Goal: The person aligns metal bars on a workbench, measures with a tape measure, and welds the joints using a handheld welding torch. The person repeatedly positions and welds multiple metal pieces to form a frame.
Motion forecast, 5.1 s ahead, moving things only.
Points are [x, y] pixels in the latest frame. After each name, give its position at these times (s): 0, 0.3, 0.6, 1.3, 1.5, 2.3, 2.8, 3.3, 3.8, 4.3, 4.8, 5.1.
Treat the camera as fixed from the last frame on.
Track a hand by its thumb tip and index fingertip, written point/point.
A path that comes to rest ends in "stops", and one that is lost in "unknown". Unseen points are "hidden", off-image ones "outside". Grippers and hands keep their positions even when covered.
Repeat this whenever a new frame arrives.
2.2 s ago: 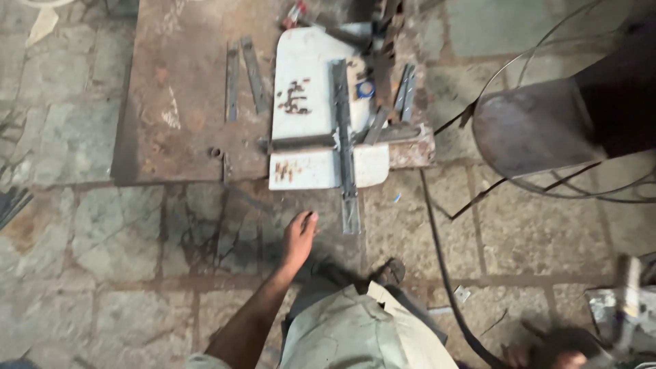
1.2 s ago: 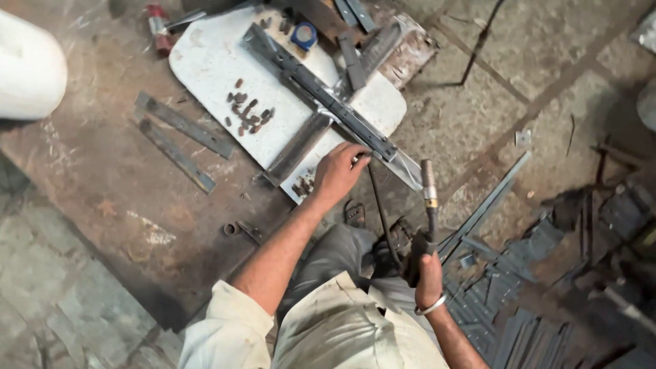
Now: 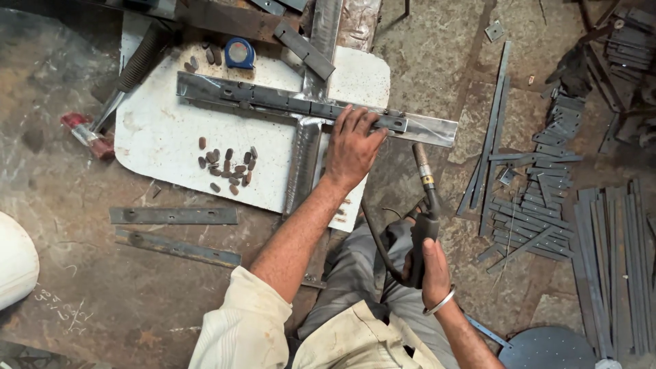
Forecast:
welding torch: [429, 215] [425, 217] [424, 218] [411, 210] [410, 209] [406, 208] [404, 207] [403, 207] [401, 206] stops
left hand: [380, 139]/[384, 131] [375, 139]/[384, 131] [373, 137]/[382, 132] [373, 136]/[382, 129] [372, 136]/[382, 128] [373, 132]/[383, 125] [377, 131]/[379, 122] [373, 128]/[379, 125] stops
right hand: [431, 239]/[412, 230] [426, 242]/[410, 232] [425, 242]/[410, 230] [411, 232]/[398, 235] [410, 230]/[397, 232] [408, 230]/[401, 218] [405, 231]/[396, 223] [405, 229]/[396, 221] [403, 230]/[395, 223] [402, 229]/[394, 222] [399, 226]/[389, 225] [398, 226]/[389, 223]

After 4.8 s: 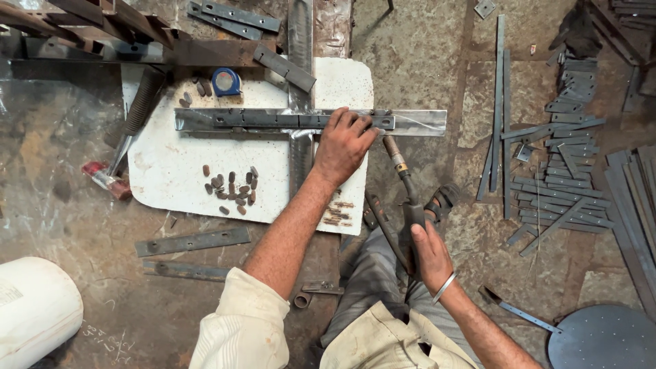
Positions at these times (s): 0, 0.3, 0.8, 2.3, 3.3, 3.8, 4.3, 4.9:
welding torch: [413, 204] [412, 203] [411, 201] [409, 200] [428, 199] [416, 192] [386, 158] [374, 142]
left hand: [367, 134]/[373, 129] [367, 135]/[373, 129] [368, 133]/[372, 128] [363, 136]/[372, 128] [362, 139]/[370, 129] [353, 138]/[362, 118] [354, 153]/[356, 153] [352, 143]/[359, 146]
right hand: [417, 226]/[410, 226] [416, 225]/[409, 225] [414, 223]/[408, 222] [412, 223]/[406, 221] [431, 225]/[418, 231] [417, 217]/[405, 215] [382, 188]/[382, 190] [376, 173]/[377, 180]

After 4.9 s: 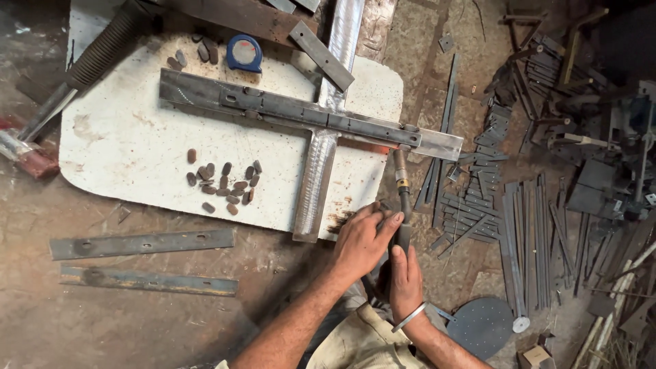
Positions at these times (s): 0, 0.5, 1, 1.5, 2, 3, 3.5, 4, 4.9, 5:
welding torch: [405, 213] [412, 221] [416, 220] [408, 211] [422, 226] outside outside outside [21, 195] [70, 197]
left hand: [398, 218]/[389, 216] [407, 221]/[397, 225] [409, 221]/[403, 220] [399, 214]/[387, 217] [403, 235]/[383, 224] outside [631, 242]/[593, 247] [498, 141]/[470, 156] [452, 109]/[453, 127] [452, 97]/[452, 114]
right hand: [398, 248]/[391, 254] [403, 253]/[404, 249] [406, 251]/[397, 262] [400, 243]/[391, 251] [420, 257]/[405, 254] outside outside/[640, 42] outside [21, 188]/[7, 180] [78, 186]/[48, 182]

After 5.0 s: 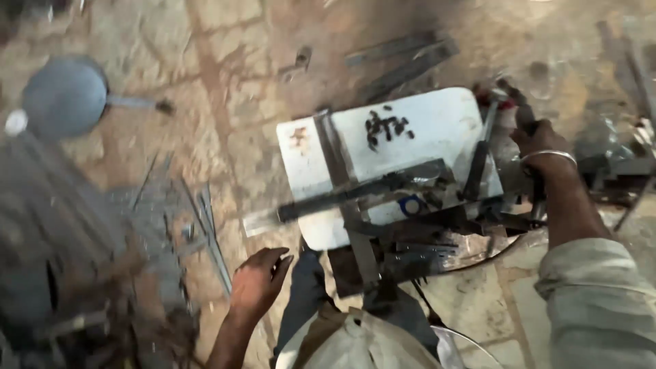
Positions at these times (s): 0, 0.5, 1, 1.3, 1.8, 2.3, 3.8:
welding torch: [526, 121] [518, 122] [511, 122] stops
blue tape measure: [411, 205] [411, 205] [411, 205] [411, 205] [402, 212] [402, 293] [409, 323]
left hand: [290, 258]/[286, 251] [320, 275]/[315, 268] [334, 266]/[329, 258] [338, 249]/[335, 240] [350, 300]/[349, 292] [377, 350]/[375, 338] [396, 316]/[396, 315]
right hand: [511, 132]/[537, 127] [472, 126]/[478, 111] [389, 228]/[389, 211] [384, 223]/[386, 208] [396, 217]/[402, 202] [405, 289]/[405, 282] [405, 341]/[399, 307]

